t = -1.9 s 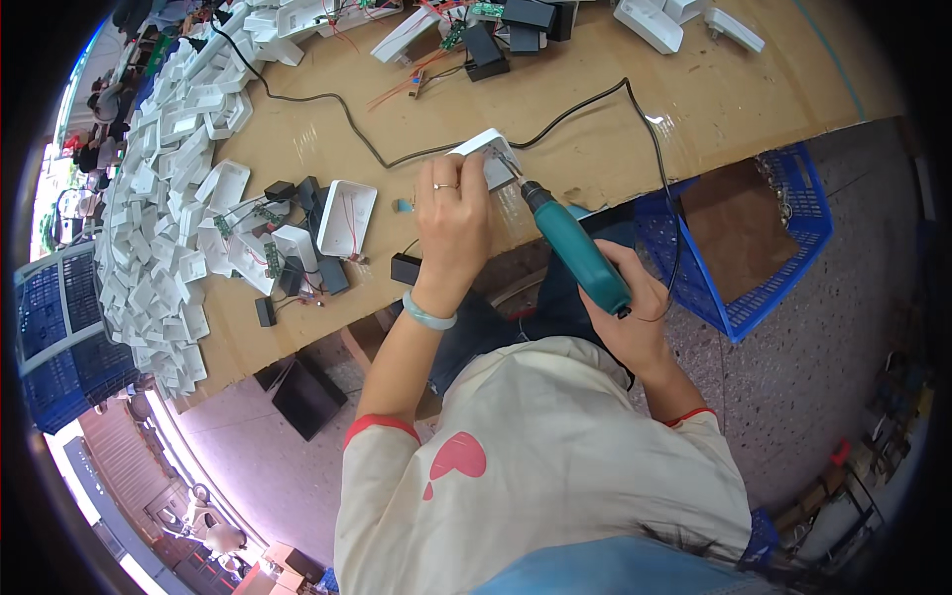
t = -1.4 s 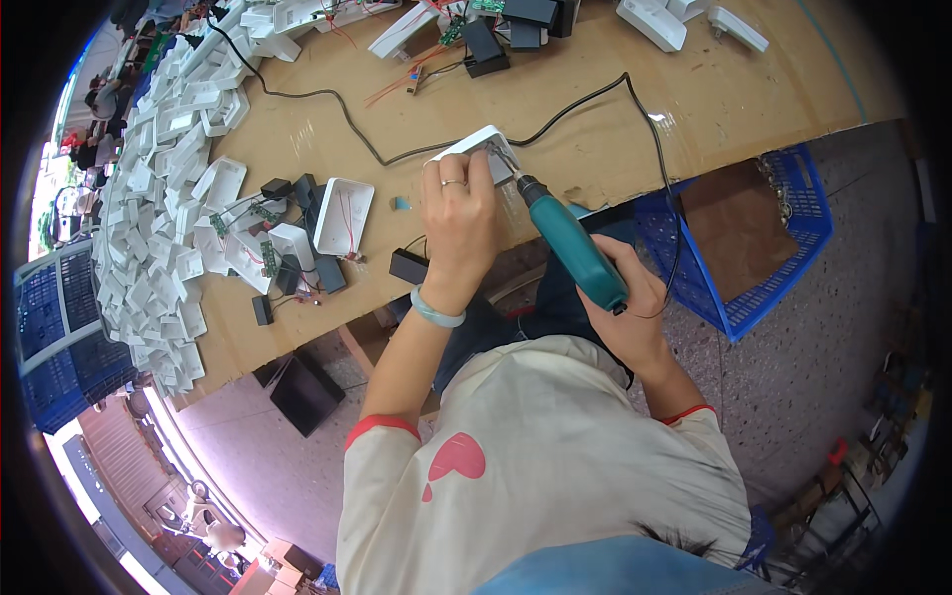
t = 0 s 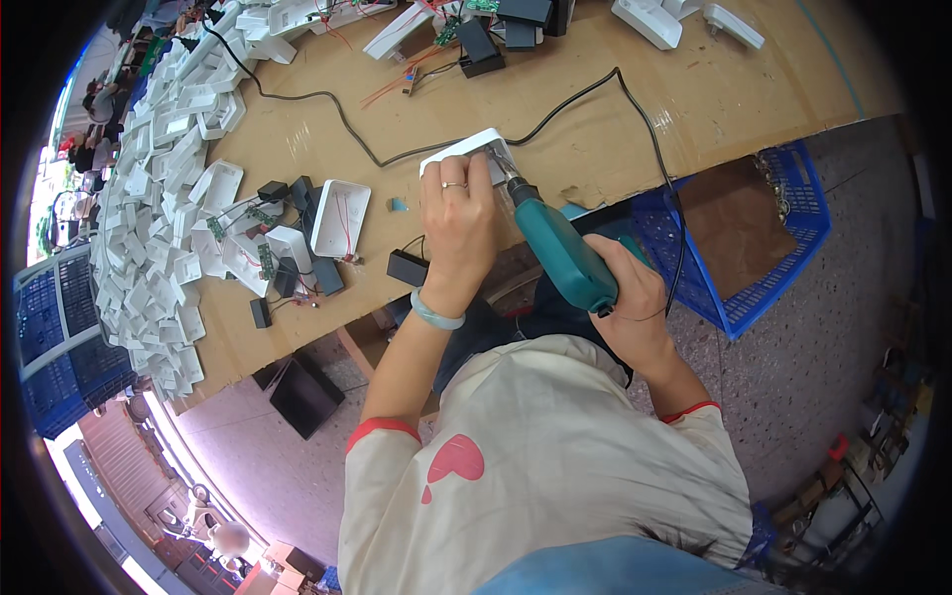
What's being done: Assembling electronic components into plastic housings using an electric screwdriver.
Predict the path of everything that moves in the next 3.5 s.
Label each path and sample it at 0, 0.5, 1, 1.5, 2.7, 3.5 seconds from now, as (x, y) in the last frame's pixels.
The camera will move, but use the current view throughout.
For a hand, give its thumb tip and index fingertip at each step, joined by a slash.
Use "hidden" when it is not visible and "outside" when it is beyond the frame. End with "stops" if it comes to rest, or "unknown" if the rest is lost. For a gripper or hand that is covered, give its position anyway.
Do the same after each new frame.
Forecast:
teal soldering gun: (562, 250) (567, 257) (589, 274) (625, 280) (577, 259) (585, 267)
left hand: (476, 183)/(478, 162) (476, 186)/(478, 157) (477, 184)/(479, 157) (491, 222)/(503, 193) (486, 173)/(483, 166) (489, 175)/(484, 168)
right hand: (590, 280)/(586, 242) (592, 289)/(589, 250) (600, 299)/(603, 262) (614, 298)/(632, 271) (586, 288)/(594, 254) (592, 293)/(602, 261)

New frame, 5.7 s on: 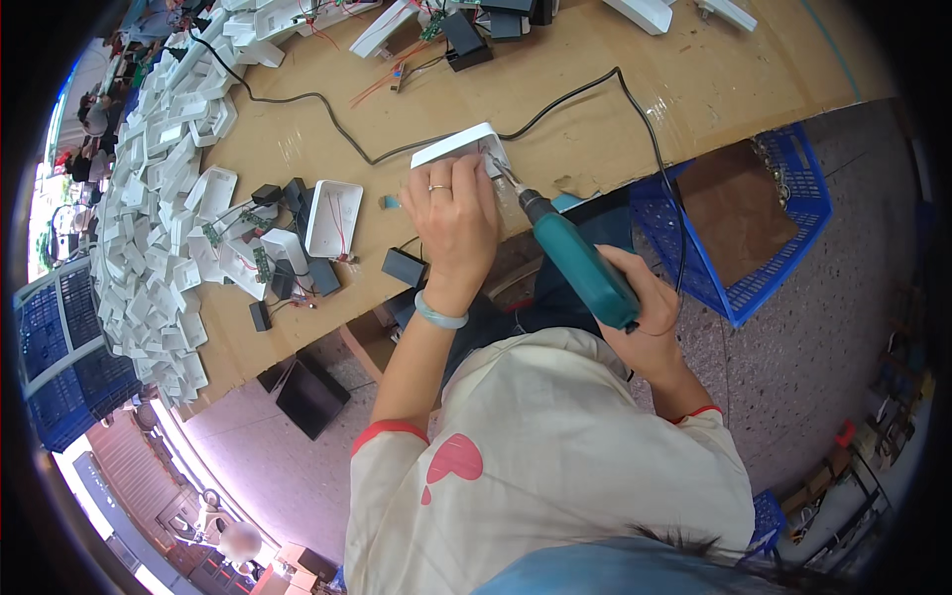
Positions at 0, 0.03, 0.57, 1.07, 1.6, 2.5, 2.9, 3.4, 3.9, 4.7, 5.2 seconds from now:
teal soldering gun: (582, 262) (585, 265) (644, 251) (633, 245) (675, 238) (664, 230) (663, 225) (655, 230) (642, 239) (620, 254) (562, 243)
white plastic housing: (460, 153) (458, 153) (430, 165) (297, 194) (292, 206) stops
white plastic housing: hidden hidden hidden hidden (358, 75) (453, 168) (446, 157) (446, 157) (446, 157) (446, 157) (443, 148)
black box with wired circuit board: (403, 266) (402, 267) (364, 284) (337, 293) (311, 301) stops
black box with wired circuit board: (463, 33) (463, 33) (463, 33) (463, 33) (463, 33) (463, 33) (463, 33) (449, 36) (392, 41) (338, 178) (343, 173)
open black box with wires: (470, 58) (470, 58) (470, 58) (470, 58) (470, 58) (470, 58) (470, 58) (470, 58) (368, 58) (411, 66) (411, 66)
left hand: (480, 168)/(474, 159) (480, 168)/(474, 159) (437, 195)/(414, 147) (320, 196)/(273, 168) (377, 117)/(386, 86) (431, 192)/(426, 155) (394, 117)/(370, 96) (325, 76)/(319, 83) (232, 107)/(249, 98) (449, 171)/(446, 161) (457, 157)/(456, 146)
right hand: (594, 292)/(595, 250) (597, 294)/(598, 252) (624, 273)/(643, 242) (615, 267)/(634, 232) (645, 257)/(668, 232) (632, 250)/(655, 226) (629, 247)/(652, 222) (626, 252)/(649, 224) (616, 263)/(637, 233) (604, 273)/(624, 246) (573, 270)/(577, 236)

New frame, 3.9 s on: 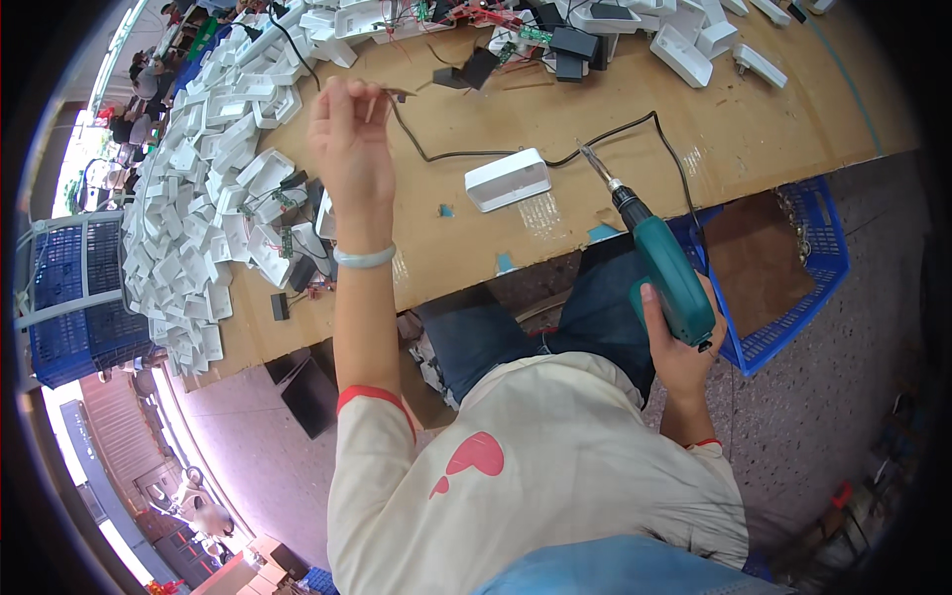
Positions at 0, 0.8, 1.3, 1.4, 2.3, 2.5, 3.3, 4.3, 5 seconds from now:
teal soldering gun: (669, 272) (649, 284) (598, 270) (595, 266) (585, 262) (583, 264) (575, 274) (567, 280) (578, 284)
black box with wired circuit board: (479, 67) (407, 179) stops
open black box with wires: (451, 77) (484, 91) stops
left hand: (323, 93)/(338, 88) (506, 192)/(504, 182) (513, 180)/(514, 170) (516, 178)/(517, 168) (512, 185)/(516, 171) unknown
right hand: (644, 293)/(666, 267) (632, 300)/(653, 277) (605, 296)/(612, 264) (602, 293)/(609, 259) (599, 295)/(603, 252) (602, 299)/(602, 257) (603, 306)/(594, 256) (604, 313)/(591, 259) (603, 314)/(599, 264)

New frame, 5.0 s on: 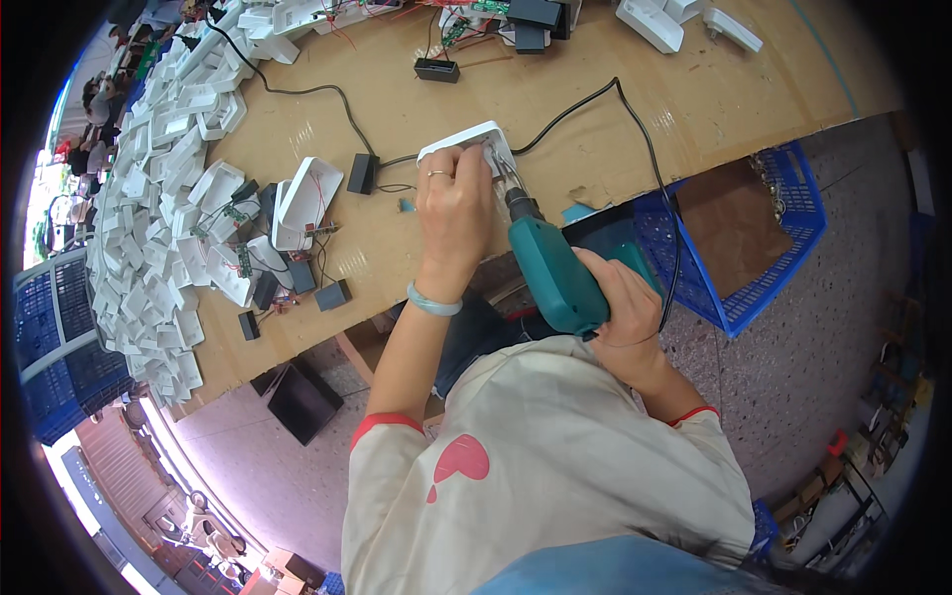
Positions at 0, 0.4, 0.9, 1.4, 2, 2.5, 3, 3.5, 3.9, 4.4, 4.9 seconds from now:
teal soldering gun: (555, 269) (607, 278) (632, 275) (630, 282) (590, 287) (579, 277) (565, 263) (553, 266) stops
left hand: (480, 163)/(480, 151) (484, 163)/(482, 154) (396, 252)/(375, 240) (445, 257)/(455, 244) (489, 176)/(487, 170) stops
right hand: (584, 297)/(577, 247) (607, 296)/(619, 260) (613, 288)/(636, 258) (614, 292)/(637, 265) (593, 311)/(603, 277) (588, 302)/(593, 264) (581, 296)/(583, 251) (577, 300)/(574, 255) (581, 303)/(574, 257) stops

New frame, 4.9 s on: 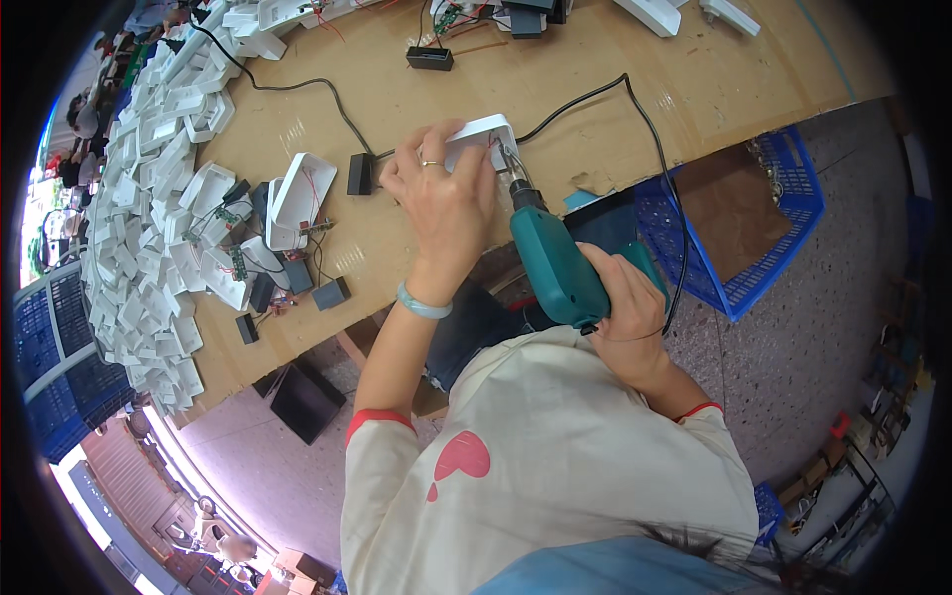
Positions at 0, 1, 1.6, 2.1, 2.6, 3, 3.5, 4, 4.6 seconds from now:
teal soldering gun: (556, 262) (556, 256) (562, 267) (602, 283) (614, 275) (621, 271) (605, 249) (633, 231) (662, 206)
white plastic housing: (470, 144) (470, 145) (470, 145) (472, 145) (473, 144) (445, 150) (302, 195) stops
white plastic housing: hidden hidden hidden hidden hidden hidden hidden (304, 39) (414, 154)
black box with wired circuit board: (360, 174) (359, 175) (359, 175) (360, 175) (360, 172) (360, 174) (337, 219) (334, 226) (334, 226)
left hand: (485, 160)/(482, 151) (485, 160)/(480, 158) (485, 161)/(481, 155) (485, 155)/(479, 152) (483, 150)/(477, 146) (442, 155)/(431, 155) (302, 205)/(288, 210) (280, 32)/(270, 31) (477, 177)/(487, 157)
right hand: (590, 298)/(579, 241) (602, 297)/(582, 241) (599, 302)/(585, 249) (603, 306)/(618, 261) (624, 295)/(631, 255) (621, 291)/(633, 253) (610, 271)/(623, 237) (631, 252)/(647, 227) (651, 225)/(671, 206)

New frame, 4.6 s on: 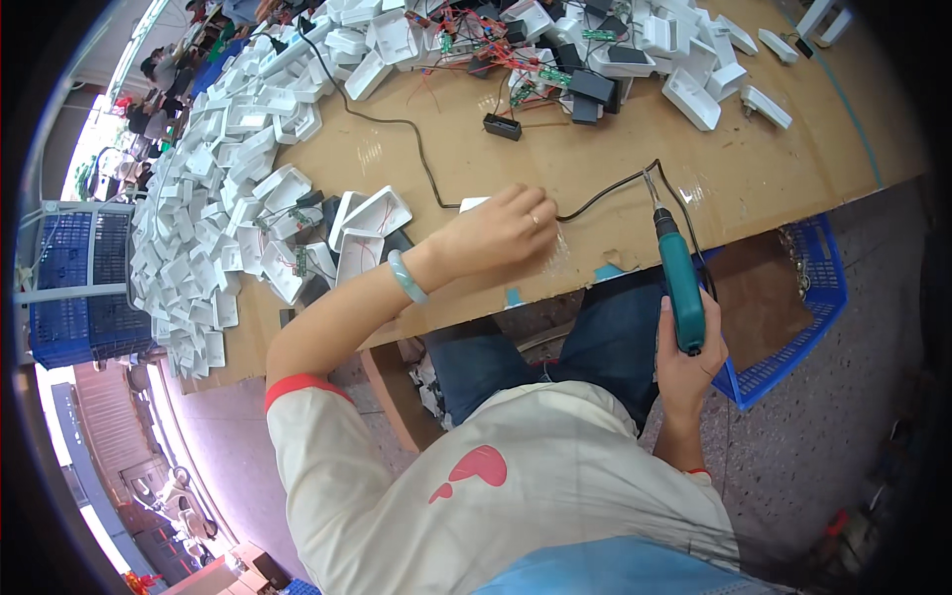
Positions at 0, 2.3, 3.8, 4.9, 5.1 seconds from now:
teal soldering gun: (681, 286) (598, 337) (565, 320) (554, 321) (552, 323)
white plastic housing: (479, 205) (510, 205) (516, 213) stops
left hand: (528, 237)/(540, 221) (509, 221)/(507, 214) (519, 227)/(519, 213) stops
right hand: (669, 302)/(689, 287) (601, 361)/(611, 326) (590, 356)/(585, 305) stops

